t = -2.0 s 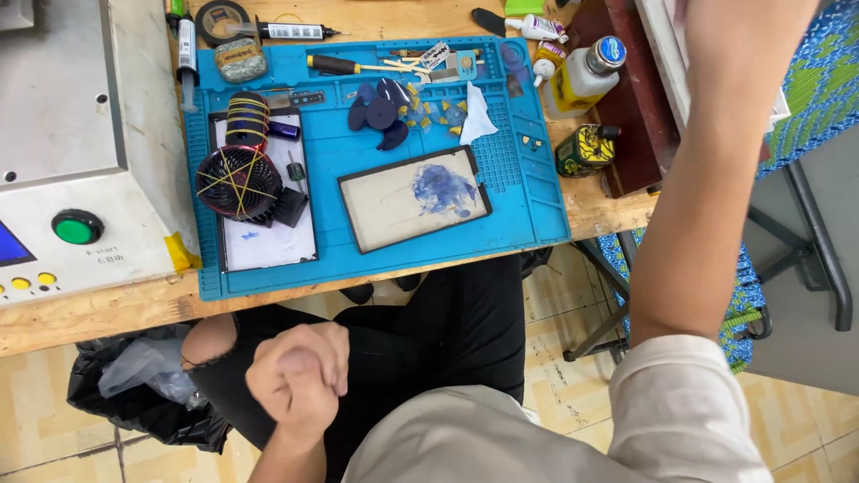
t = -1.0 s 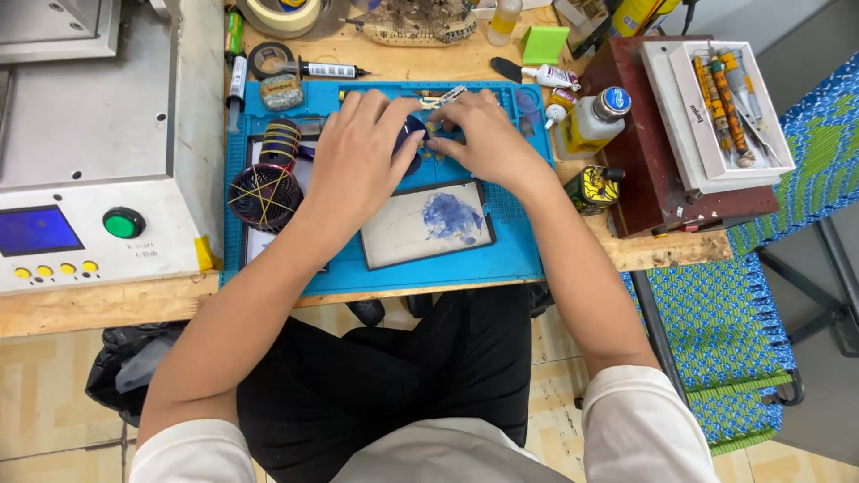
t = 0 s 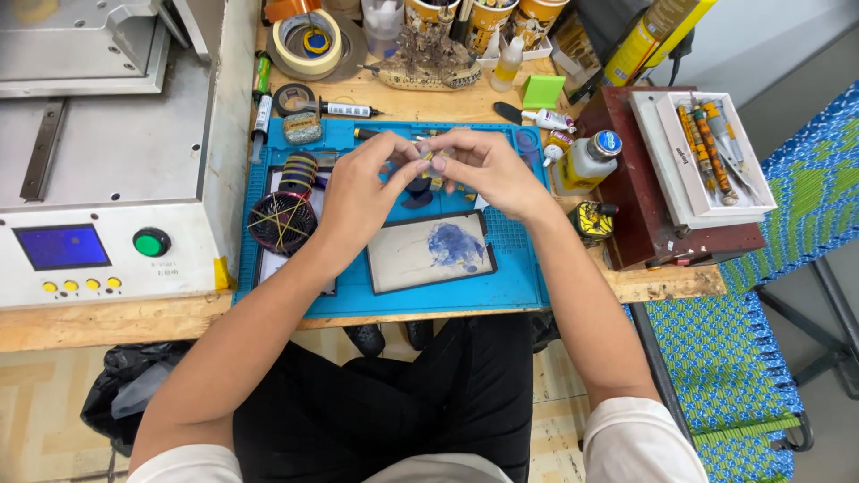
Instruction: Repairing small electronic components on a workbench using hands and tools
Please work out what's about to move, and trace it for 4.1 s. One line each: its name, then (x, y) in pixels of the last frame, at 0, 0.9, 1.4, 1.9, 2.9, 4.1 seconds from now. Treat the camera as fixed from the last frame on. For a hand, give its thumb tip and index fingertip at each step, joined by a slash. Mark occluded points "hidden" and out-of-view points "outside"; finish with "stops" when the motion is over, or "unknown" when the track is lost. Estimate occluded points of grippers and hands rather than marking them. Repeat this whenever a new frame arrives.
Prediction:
left hand: (426, 166)/(417, 158) (406, 150)/(404, 148) (417, 154)/(413, 145) (412, 152)/(411, 152) (414, 155)/(418, 163) (405, 144)/(409, 144)
right hand: (432, 166)/(419, 146) (429, 162)/(423, 137) (428, 165)/(421, 143) (428, 166)/(424, 144) (427, 183)/(421, 164) (434, 170)/(427, 150)

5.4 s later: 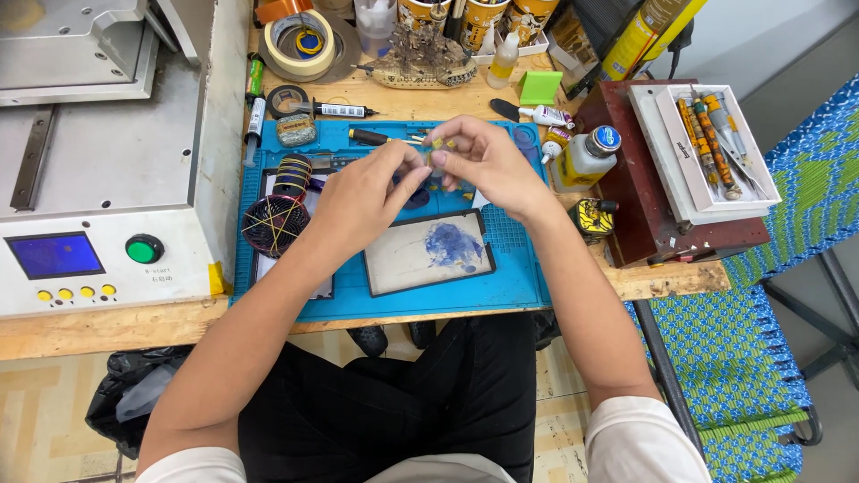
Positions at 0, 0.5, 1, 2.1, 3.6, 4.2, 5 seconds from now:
small clear plastic pieces with yellow tabs: (435, 153) (431, 160) (434, 164) (438, 152) (423, 173) stops
yellow rubber band: hidden hidden hidden (404, 253) (395, 234) stops
left hand: (421, 173)/(418, 170) (414, 175)/(411, 164) (391, 149)/(396, 145) (405, 246)/(408, 244) (410, 221)/(416, 214) (404, 210)/(403, 210) (408, 173)/(401, 161)
right hand: (434, 156)/(429, 137) (431, 165)/(423, 147) (429, 170)/(419, 153) (443, 141)/(431, 133) (421, 174)/(414, 164) (427, 167)/(420, 151) (418, 184)/(421, 156)

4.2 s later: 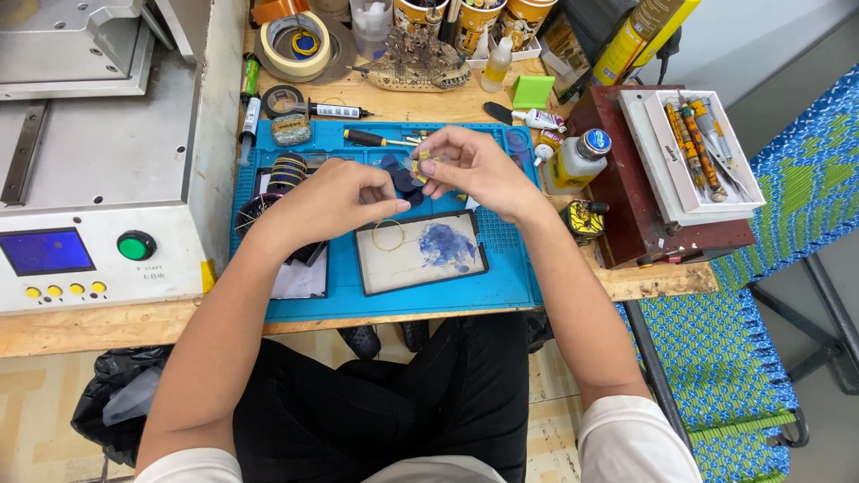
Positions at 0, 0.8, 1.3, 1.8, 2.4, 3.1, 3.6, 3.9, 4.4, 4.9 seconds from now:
left hand: (399, 209)/(397, 210) (403, 173)/(396, 160) (403, 163)/(407, 155) (399, 157)/(402, 153) (404, 156)/(402, 151) (404, 154)/(394, 143) (404, 155)/(407, 145) stops
right hand: (422, 167)/(414, 151) (413, 184)/(416, 157) (412, 181)/(414, 152) (416, 171)/(420, 147) (412, 174)/(417, 148) (415, 167)/(417, 145) (419, 160)/(411, 142) (420, 157)/(412, 138) stops

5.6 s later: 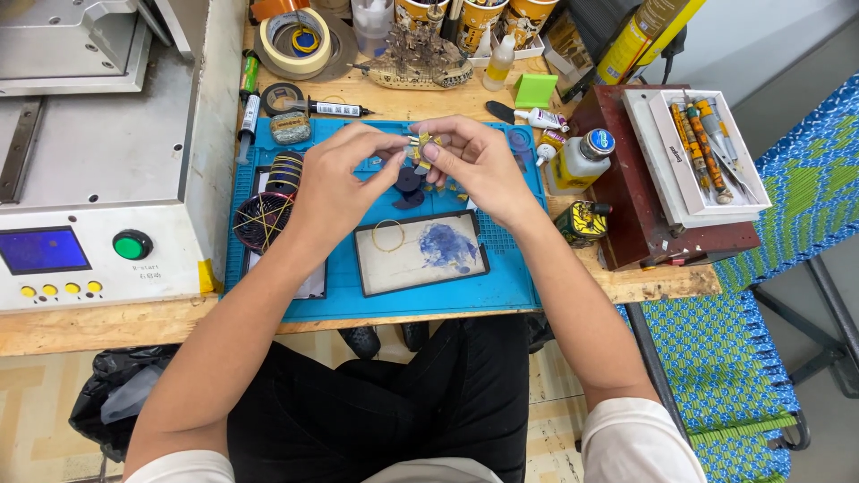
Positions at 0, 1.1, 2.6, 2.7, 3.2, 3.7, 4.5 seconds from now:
left hand: (399, 153)/(407, 141) (404, 153)/(414, 147) (404, 155)/(417, 146) (403, 154)/(417, 145) (417, 174)/(415, 152) (410, 167)/(415, 158) (407, 166)/(408, 155)
right hand: (427, 149)/(419, 126) (430, 145)/(413, 131) (430, 146)/(415, 128) (431, 146)/(415, 128) (425, 152)/(411, 133) (420, 156)/(409, 134) (416, 163)/(414, 142)

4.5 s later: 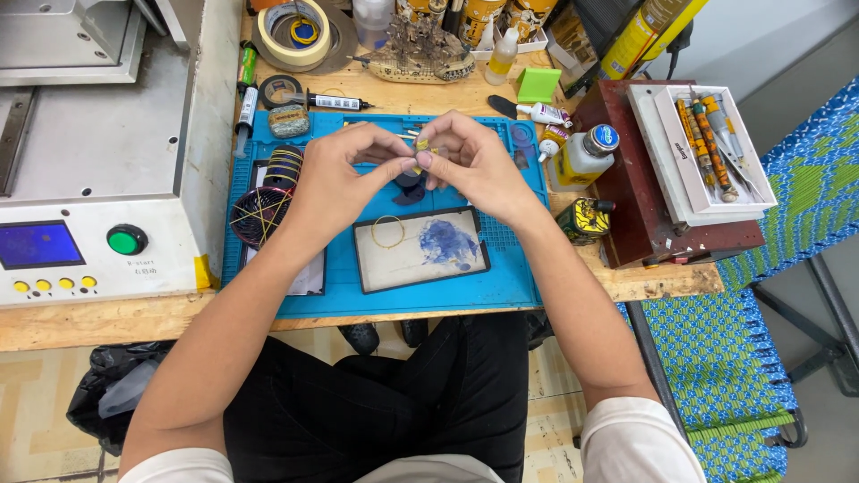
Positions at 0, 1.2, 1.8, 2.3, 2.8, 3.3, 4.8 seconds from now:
left hand: (408, 162)/(410, 150) (397, 149)/(402, 144) (412, 163)/(396, 122) (406, 163)/(400, 127) (404, 156)/(402, 141) (401, 149)/(401, 146) (410, 156)/(395, 126)

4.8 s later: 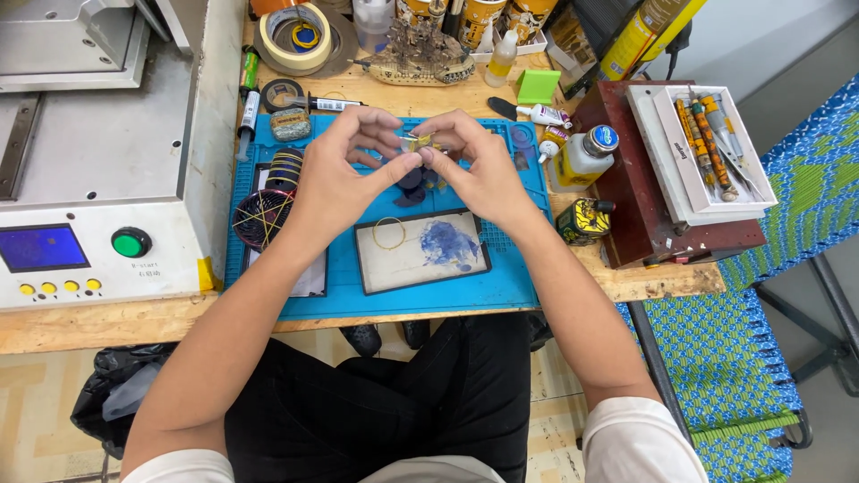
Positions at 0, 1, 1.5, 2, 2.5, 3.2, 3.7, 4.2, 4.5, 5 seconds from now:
small clear plastic pieces with yellow tabs: (419, 145) (417, 156) (425, 153) (427, 192) (439, 276) (434, 297) (437, 308) (432, 309) (434, 313) (425, 301)
left hand: (411, 157)/(395, 128) (403, 158)/(406, 151) (414, 173)/(409, 151) (419, 211)/(411, 194) (430, 291)/(413, 260) (427, 305)/(422, 295) (429, 327)/(421, 314) (426, 328)/(418, 314) (427, 332)/(415, 320) (411, 311)/(386, 302)
right hand: (419, 152)/(414, 129) (419, 150)/(403, 131) (428, 147)/(413, 132) (430, 187)/(416, 169) (447, 279)/(432, 265) (441, 290)/(428, 278) (443, 304)/(430, 294) (441, 306)/(427, 296) (441, 309)/(424, 301) (430, 304)/(419, 290)

